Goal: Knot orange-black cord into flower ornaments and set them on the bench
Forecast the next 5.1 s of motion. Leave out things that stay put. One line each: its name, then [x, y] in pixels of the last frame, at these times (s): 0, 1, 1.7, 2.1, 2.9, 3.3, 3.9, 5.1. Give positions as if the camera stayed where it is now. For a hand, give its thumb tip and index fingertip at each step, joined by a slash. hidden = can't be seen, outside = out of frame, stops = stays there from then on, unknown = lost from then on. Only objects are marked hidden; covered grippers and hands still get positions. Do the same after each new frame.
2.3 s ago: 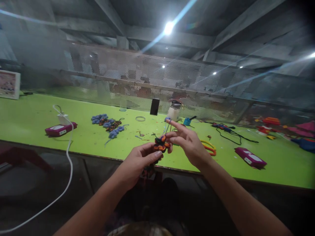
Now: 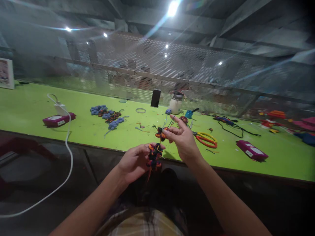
orange-black cord flower ornament: [157, 151] [158, 150] [159, 151] [159, 153] [152, 146] [144, 144] [127, 133] [126, 129]
left hand: [153, 151]/[161, 146] [156, 156]/[159, 147] [160, 149]/[162, 153] [162, 147]/[165, 150] [155, 141]/[156, 141] [146, 135]/[148, 136] [128, 126]/[129, 127] [125, 133]/[124, 131]
right hand: [165, 131]/[171, 115] [165, 131]/[171, 116] [164, 132]/[171, 118] [164, 132]/[171, 119] [155, 134]/[157, 124] [148, 128]/[148, 119] [127, 119]/[128, 111] [129, 130]/[123, 127]

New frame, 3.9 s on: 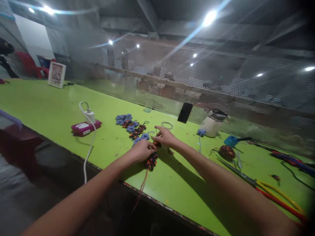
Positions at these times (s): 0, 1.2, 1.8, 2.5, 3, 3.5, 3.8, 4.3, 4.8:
left hand: [156, 151]/[158, 152] [152, 162]/[151, 158] [150, 166]/[148, 165] [151, 163]/[150, 159] [154, 152]/[158, 153] [153, 153]/[156, 152] [152, 152]/[155, 153] [150, 148]/[159, 147] [141, 160]/[147, 159]
right hand: [153, 138]/[155, 127] [157, 157]/[150, 151] [156, 156]/[150, 153] [167, 149]/[161, 143] [164, 148]/[159, 145] [158, 147]/[154, 146] [160, 145]/[154, 144] [166, 141]/[160, 138] [167, 140]/[161, 136]

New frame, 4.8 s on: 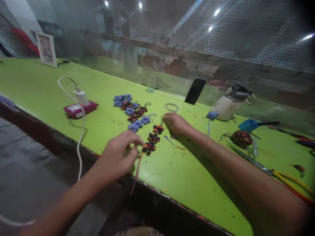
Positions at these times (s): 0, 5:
scissors with orange and yellow handles: [276, 176] [235, 191]
left hand: [134, 146]/[142, 146] [132, 173]/[131, 176]
right hand: [170, 124]/[163, 118] [232, 200]/[225, 174]

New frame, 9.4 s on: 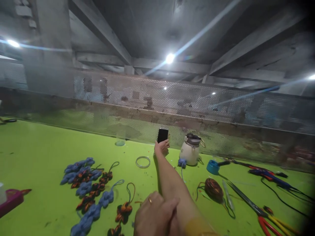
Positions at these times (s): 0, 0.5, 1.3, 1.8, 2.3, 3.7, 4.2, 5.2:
black smartphone: [163, 137] [162, 135] [190, 197] [198, 223] [208, 234] [198, 222] [204, 227] [201, 229]
left hand: [168, 207]/[178, 201] [173, 207]/[181, 199] [179, 196]/[189, 185] [180, 199]/[200, 205] [186, 207]/[210, 217] [180, 203]/[206, 212] [185, 209]/[208, 212] [181, 206]/[206, 217]
right hand: [161, 141]/[165, 141] [159, 137]/[163, 136] [171, 200]/[184, 177] outside/[187, 202] [207, 215]/[201, 212] [201, 229]/[195, 193] [203, 219]/[196, 198] [204, 224]/[195, 196]

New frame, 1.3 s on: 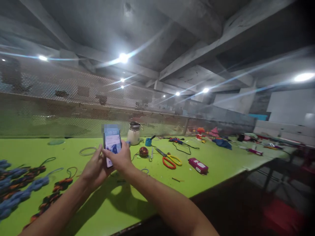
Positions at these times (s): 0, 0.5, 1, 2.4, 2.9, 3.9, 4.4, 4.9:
black smartphone: [113, 145] [112, 150] [117, 154] [114, 152] [117, 153] [115, 154] [111, 153] [110, 153]
left hand: [107, 147]/[117, 143] [108, 149]/[121, 150] [110, 151]/[126, 154] [107, 151]/[124, 152] [110, 153]/[125, 152] [108, 153]/[123, 154] [104, 151]/[120, 149] [103, 151]/[120, 150]
right hand: [101, 151]/[115, 141] [112, 171]/[115, 152] [122, 151]/[123, 155] [119, 158]/[122, 148] [120, 154]/[121, 150] [119, 155]/[121, 149] [126, 150]/[125, 147] [127, 154]/[124, 149]

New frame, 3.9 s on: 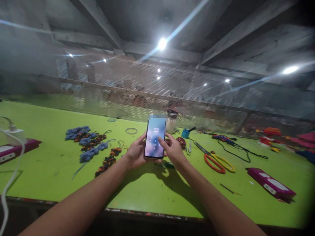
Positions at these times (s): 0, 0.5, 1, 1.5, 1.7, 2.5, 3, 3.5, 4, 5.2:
black smartphone: [156, 136] [152, 135] [152, 135] [149, 133] [147, 130] [145, 130] [146, 131] [149, 133] [151, 134] [153, 136]
left hand: [149, 134]/[163, 139] [145, 132]/[160, 133] [145, 132]/[160, 134] [142, 130]/[157, 131] [140, 128]/[155, 131] [137, 127]/[152, 129] [139, 129]/[154, 131] [142, 130]/[156, 132] [143, 131]/[157, 133] [146, 133]/[159, 136]
right hand: [159, 139]/[160, 133] [167, 135]/[165, 133] [168, 139]/[165, 133] [164, 143]/[164, 133] [164, 145]/[162, 135] [157, 148]/[155, 134] [156, 149]/[156, 134] [162, 145]/[160, 134] [163, 144]/[161, 129] [165, 142]/[163, 128]

